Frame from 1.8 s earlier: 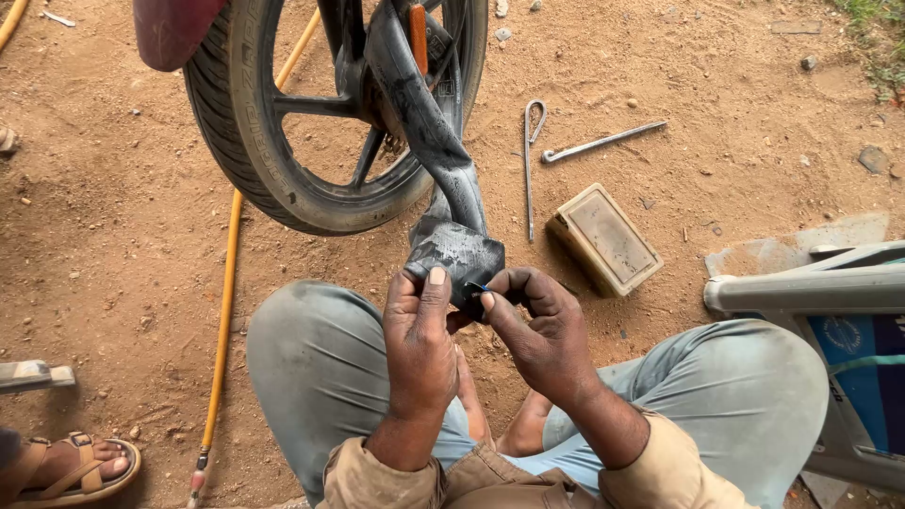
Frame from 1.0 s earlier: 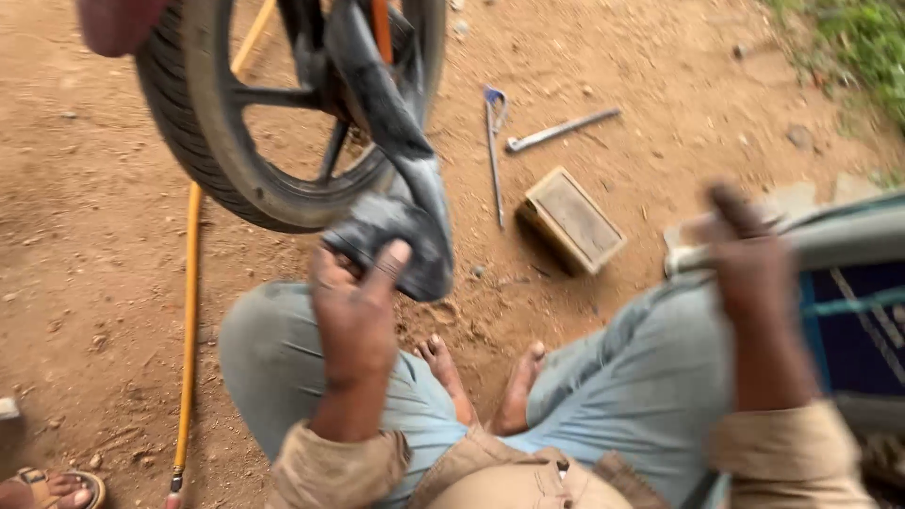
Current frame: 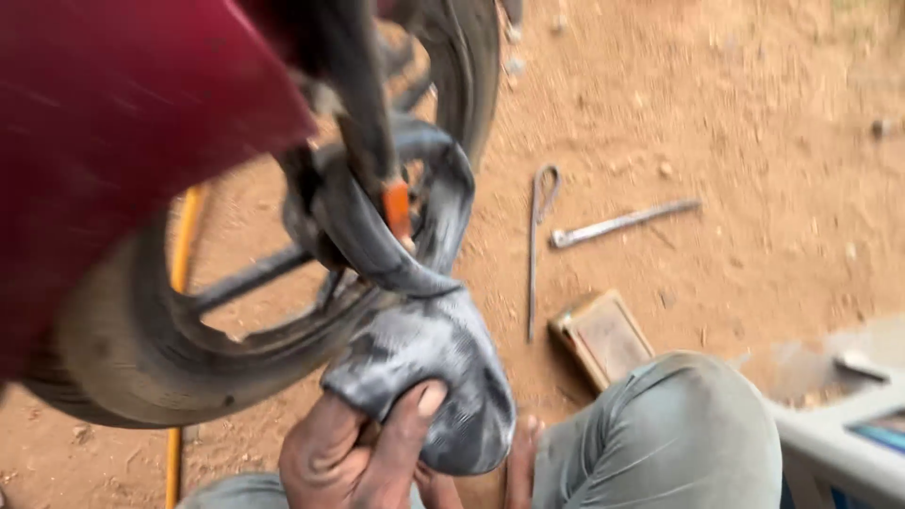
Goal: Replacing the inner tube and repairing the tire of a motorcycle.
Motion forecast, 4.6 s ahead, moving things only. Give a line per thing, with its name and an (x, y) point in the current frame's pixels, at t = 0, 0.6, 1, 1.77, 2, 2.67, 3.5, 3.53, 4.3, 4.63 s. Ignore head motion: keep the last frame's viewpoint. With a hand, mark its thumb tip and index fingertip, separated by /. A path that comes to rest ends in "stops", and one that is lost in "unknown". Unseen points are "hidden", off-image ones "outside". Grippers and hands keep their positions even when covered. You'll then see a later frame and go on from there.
black rubber inner tube: (417, 304) (320, 333) (365, 414) outside outside outside outside outside outside outside
left hand: (431, 389)/(416, 349) (318, 349)/(313, 322) (275, 483)/(318, 417) outside outside outside outside outside unknown
right hand: (723, 419)/(725, 411) (574, 237)/(548, 235) (362, 431)/(354, 369) outside outside outside outside outside (525, 248)/(533, 262) (522, 244)/(542, 243)

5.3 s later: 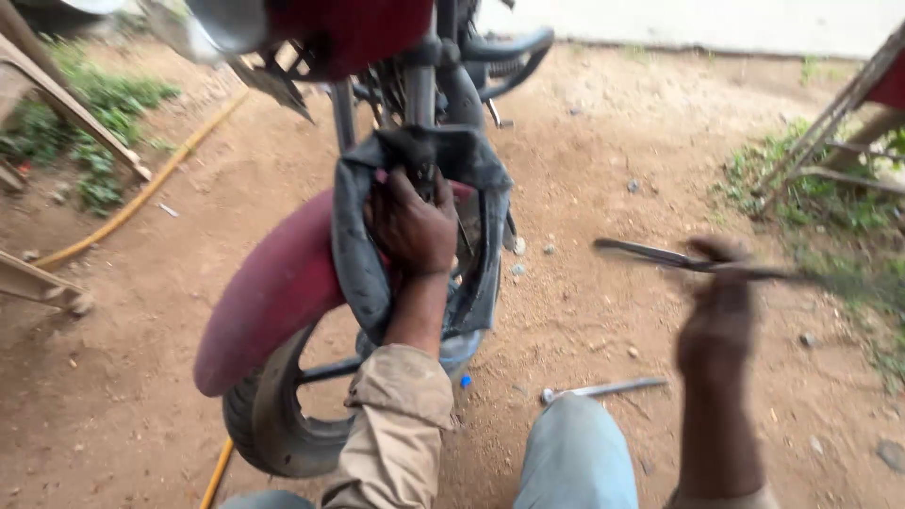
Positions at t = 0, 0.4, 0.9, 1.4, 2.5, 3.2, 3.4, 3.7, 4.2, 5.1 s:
black rubber inner tube: (424, 148) (409, 153) (405, 147) (403, 150) (401, 145) (398, 141) (404, 144) (403, 142) (402, 140) (392, 134)
metal tire lever with looped handle: (728, 269) (675, 290) (465, 248) (389, 238) (478, 229) (507, 211) (502, 213) (499, 206) (498, 203) (487, 198)
left hand: (438, 173)/(404, 167) (433, 172)/(401, 168) (437, 171)/(396, 161) (434, 171)/(399, 160) (433, 167)/(395, 158) (434, 167)/(398, 156) (432, 165)/(397, 155) (429, 169)/(394, 154) (431, 168)/(394, 155) (423, 166)/(385, 150)
right hand: (728, 267)/(702, 245) (655, 251)/(661, 218) (506, 248)/(509, 209) (466, 244)/(471, 207) (548, 231)/(521, 214) (503, 200)/(477, 197) (499, 206)/(483, 202) (497, 200)/(478, 198) (539, 213)/(509, 207) (492, 186)/(477, 178)

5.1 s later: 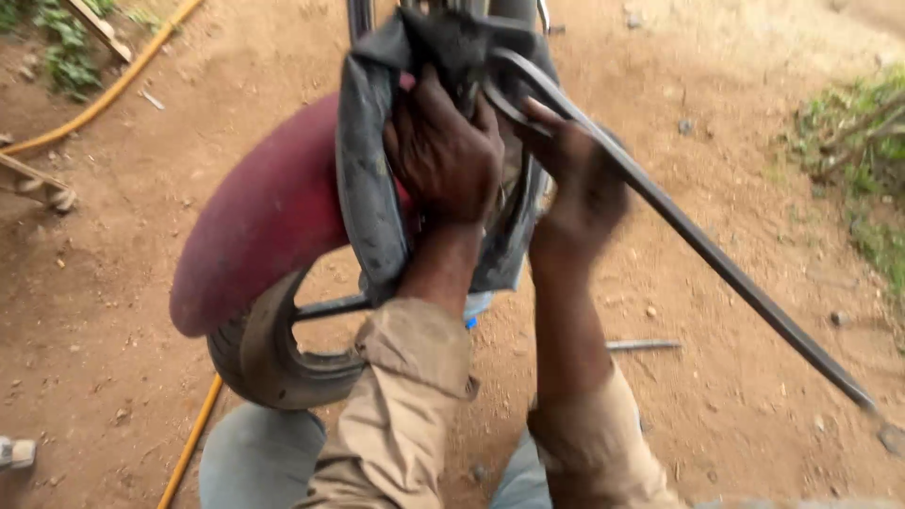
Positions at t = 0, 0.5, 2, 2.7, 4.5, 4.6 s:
metal tire lever with looped handle: (672, 215) (637, 247) (706, 256) (694, 251) (654, 340) (625, 335)
right hand: (582, 136)/(560, 121) (528, 137)/(523, 119) (578, 138)/(543, 124) (596, 168)/(565, 136) (608, 347)/(621, 352) (570, 353)/(573, 342)

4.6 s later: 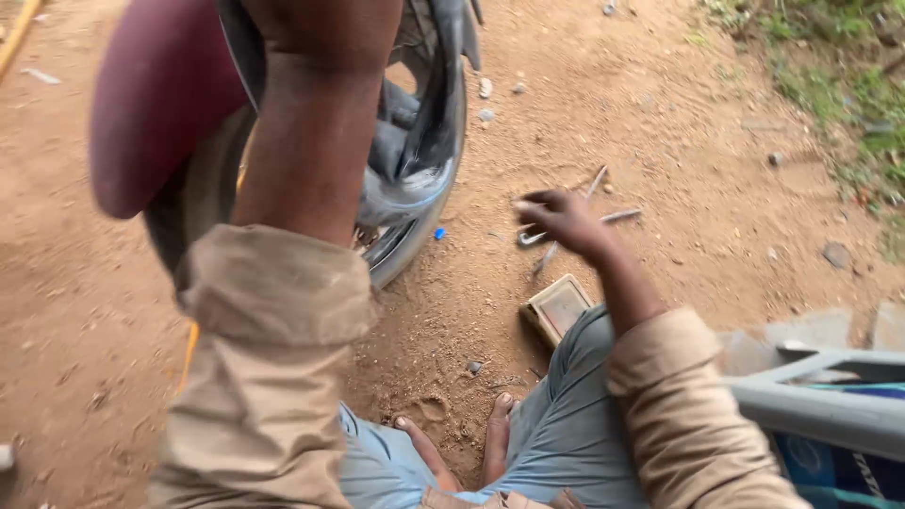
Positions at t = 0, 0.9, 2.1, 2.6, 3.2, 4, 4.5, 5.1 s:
black rubber inner tube: hidden (365, 134) outside (293, 72) stops
metal tire lever with looped handle: (573, 219) (573, 219) (573, 219) (573, 219) (426, 327) (392, 246) (396, 224) (389, 237)
right hand: (521, 210)/(524, 208) (486, 389)/(511, 210) outside (571, 241)/(575, 247) (440, 304)/(447, 311) (367, 80)/(348, 78) (361, 73)/(345, 83) (359, 62)/(340, 71)

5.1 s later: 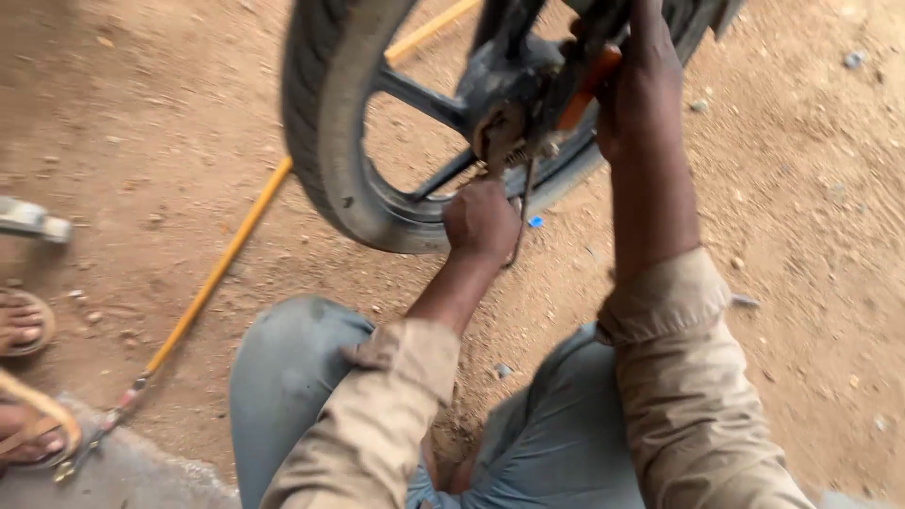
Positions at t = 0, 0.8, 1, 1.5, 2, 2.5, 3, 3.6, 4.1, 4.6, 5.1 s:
motorcycle wheel with tire: (488, 99) (504, 95) (510, 96) (513, 92) (520, 95) (513, 94) (511, 100) (514, 102) (512, 94) (509, 98) (518, 98)
left hand: (517, 204)/(493, 201) (383, 129)/(302, 52) (398, 138)/(305, 49) (388, 127)/(296, 37) (399, 132)/(304, 42) (378, 104)/(299, 10) (398, 130)/(301, 26) (383, 128)/(301, 27) (390, 102)/(293, 36) (380, 118)/(295, 50) (400, 136)/(306, 41)
right hand: outside (383, 194)/(380, 165) (375, 188)/(374, 141) (419, 270)/(405, 228) (434, 259)/(432, 223) (355, 187)/(354, 174) (389, 243)/(390, 229) (383, 212)/(359, 172) (444, 270)/(454, 249) (357, 187)/(354, 158) (447, 269)/(436, 233)

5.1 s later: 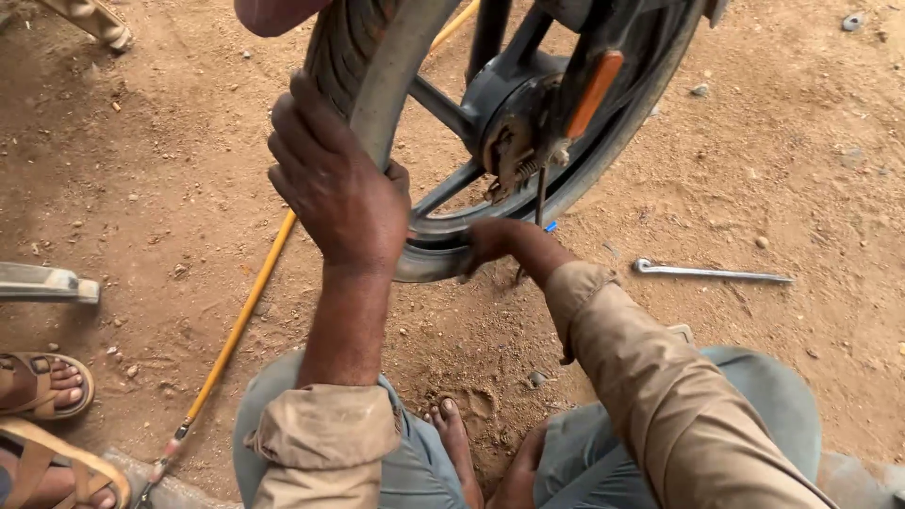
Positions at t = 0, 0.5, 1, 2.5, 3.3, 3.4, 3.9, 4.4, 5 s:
left hand: (391, 159)/(289, 79) (388, 160)/(291, 79) (403, 144)/(294, 78) (380, 172)/(308, 80) (386, 174)/(301, 80) (380, 171)/(301, 79) (378, 171)/(305, 80) (370, 170)/(302, 80) (379, 166)/(305, 79)
right hand: (451, 285)/(436, 251) (387, 225)/(379, 228) (412, 288)/(429, 259) (395, 269)/(387, 227) (405, 271)/(390, 219) (440, 287)/(419, 250) (389, 236)/(378, 213) (399, 285)/(385, 257) (381, 212)/(368, 197)

